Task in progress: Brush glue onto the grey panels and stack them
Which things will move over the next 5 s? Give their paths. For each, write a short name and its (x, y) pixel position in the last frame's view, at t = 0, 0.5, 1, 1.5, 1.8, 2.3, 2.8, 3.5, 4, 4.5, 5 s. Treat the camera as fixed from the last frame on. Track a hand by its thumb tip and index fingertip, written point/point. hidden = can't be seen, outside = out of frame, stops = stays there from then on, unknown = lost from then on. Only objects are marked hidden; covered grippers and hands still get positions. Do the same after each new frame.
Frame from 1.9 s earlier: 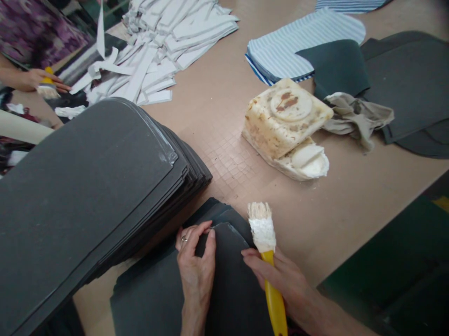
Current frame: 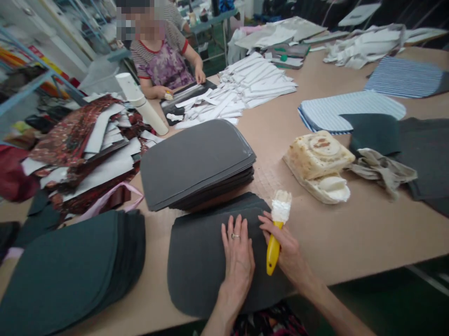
yellow-handled glue brush: (277, 230) (270, 225) (262, 227) (263, 226) (261, 229) (261, 229) (260, 229) (261, 228) (250, 232) (288, 217) (294, 233)
grey rounded panel: (223, 261) (239, 267) (238, 268) (237, 269) (237, 268) (239, 267) (239, 266) (239, 267) (231, 270) (230, 265) (231, 262)
left hand: (244, 240)/(248, 221) (256, 260)/(248, 233) (215, 289)/(209, 263) (188, 264)/(181, 247) (182, 264)/(179, 250) (183, 265)/(180, 253) (181, 263)/(183, 250) (182, 258)/(186, 249) (194, 259)/(198, 240) (201, 250)/(197, 232) (185, 266)/(166, 253)
right hand: (267, 236)/(258, 227) (263, 231)/(256, 226) (253, 235)/(249, 229) (254, 236)/(250, 230) (252, 240)/(248, 232) (253, 239)/(250, 232) (254, 239)/(249, 232) (253, 238)/(250, 231) (244, 239)/(237, 235) (273, 223)/(272, 216) (276, 238)/(279, 222)

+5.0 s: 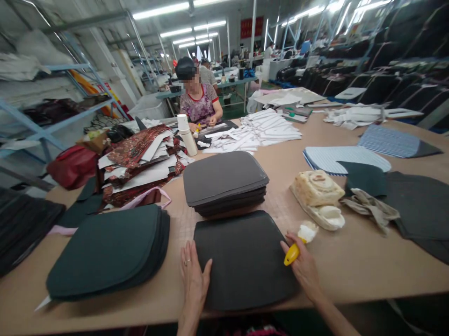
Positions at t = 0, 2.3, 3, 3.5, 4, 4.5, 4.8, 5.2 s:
yellow-handled glue brush: (299, 244) (209, 248) (298, 243) (302, 246) (309, 246) (278, 161) (197, 164) (185, 174)
dark green rounded panel: (105, 248) (191, 265) (240, 251) (239, 250) (241, 252) (248, 240) stops
right hand: (284, 245)/(286, 235) (198, 245)/(201, 230) (283, 247)/(286, 233) (284, 251)/(286, 241) (298, 248)/(296, 238) (266, 156)/(260, 158) (187, 169)/(191, 169) (176, 177)/(182, 178)

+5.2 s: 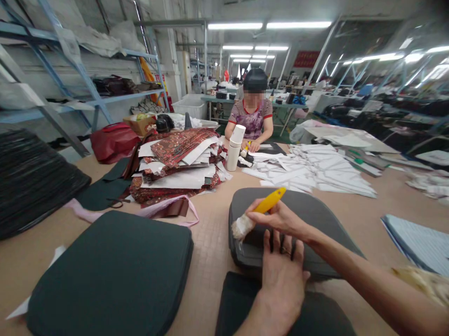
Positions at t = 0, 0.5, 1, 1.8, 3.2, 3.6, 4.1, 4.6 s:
yellow-handled glue brush: (258, 212) (247, 187) (256, 172) (309, 167) (355, 192) (402, 227) (436, 300) (302, 261)
left hand: (311, 274)/(299, 241) (314, 275)/(299, 242) (311, 273)/(298, 241) (303, 267)/(297, 238) (289, 253)/(297, 234) (297, 254)/(301, 235) (250, 224)/(250, 209) (238, 230)/(243, 209)
right hand: (247, 213)/(249, 214) (240, 188)/(244, 193) (251, 173)/(253, 176) (298, 167)/(299, 172) (349, 192)/(344, 196) (388, 224)/(379, 227) (399, 278)/(382, 271) (280, 251)/(279, 257)

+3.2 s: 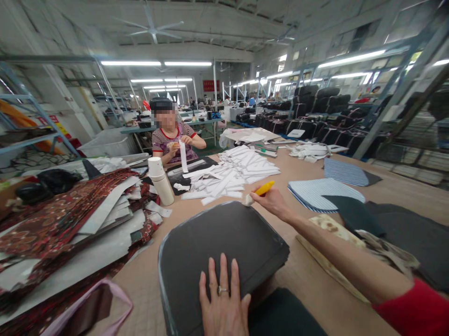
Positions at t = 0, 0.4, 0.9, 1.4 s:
yellow-handled glue brush: (258, 192) (287, 212) (317, 277) (226, 321)
left hand: (236, 288)/(235, 261) (240, 287)/(236, 261) (170, 303)/(174, 271) (160, 321)/(167, 275)
right hand: (254, 195)/(254, 198) (280, 214)/(278, 218) (294, 274)/(289, 267) (201, 328)/(208, 331)

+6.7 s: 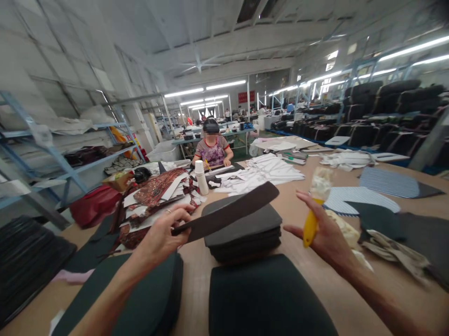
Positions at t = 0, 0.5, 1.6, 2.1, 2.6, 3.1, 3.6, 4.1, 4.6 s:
yellow-handled glue brush: (316, 207) (359, 269) (333, 291) (330, 293) (329, 296) (329, 295) (330, 296) (333, 293) (323, 303)
grey rounded panel: (228, 212) (257, 221) (264, 305) (265, 307) (266, 308) (262, 308) (262, 307) (268, 308) (266, 308)
left hand: (189, 228)/(190, 230) (141, 270)/(150, 236) (231, 325)/(203, 295) (230, 326)/(204, 296) unknown
right hand: (287, 224)/(297, 195) (305, 255)/(313, 240) (320, 300)/(317, 277) (319, 304)/(314, 280) (319, 307)/(314, 283) (320, 307)/(313, 283) (321, 307)/(314, 283) (321, 308)/(316, 289) (314, 317)/(309, 303)

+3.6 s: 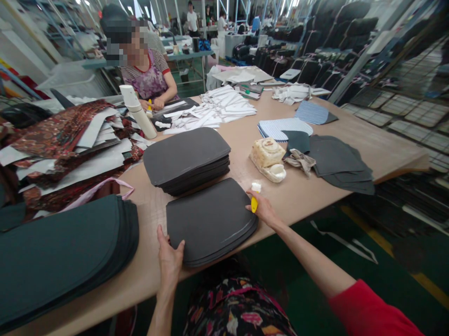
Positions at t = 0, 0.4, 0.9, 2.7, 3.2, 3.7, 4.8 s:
yellow-handled glue brush: (255, 198) (257, 196) (250, 203) hidden hidden (231, 202) (263, 200)
grey rounded panel: (210, 218) (215, 217) (214, 218) (221, 192) (221, 192) (206, 215) (211, 227)
right hand: (248, 206)/(246, 193) (248, 206)/(247, 197) (243, 213)/(242, 206) unknown

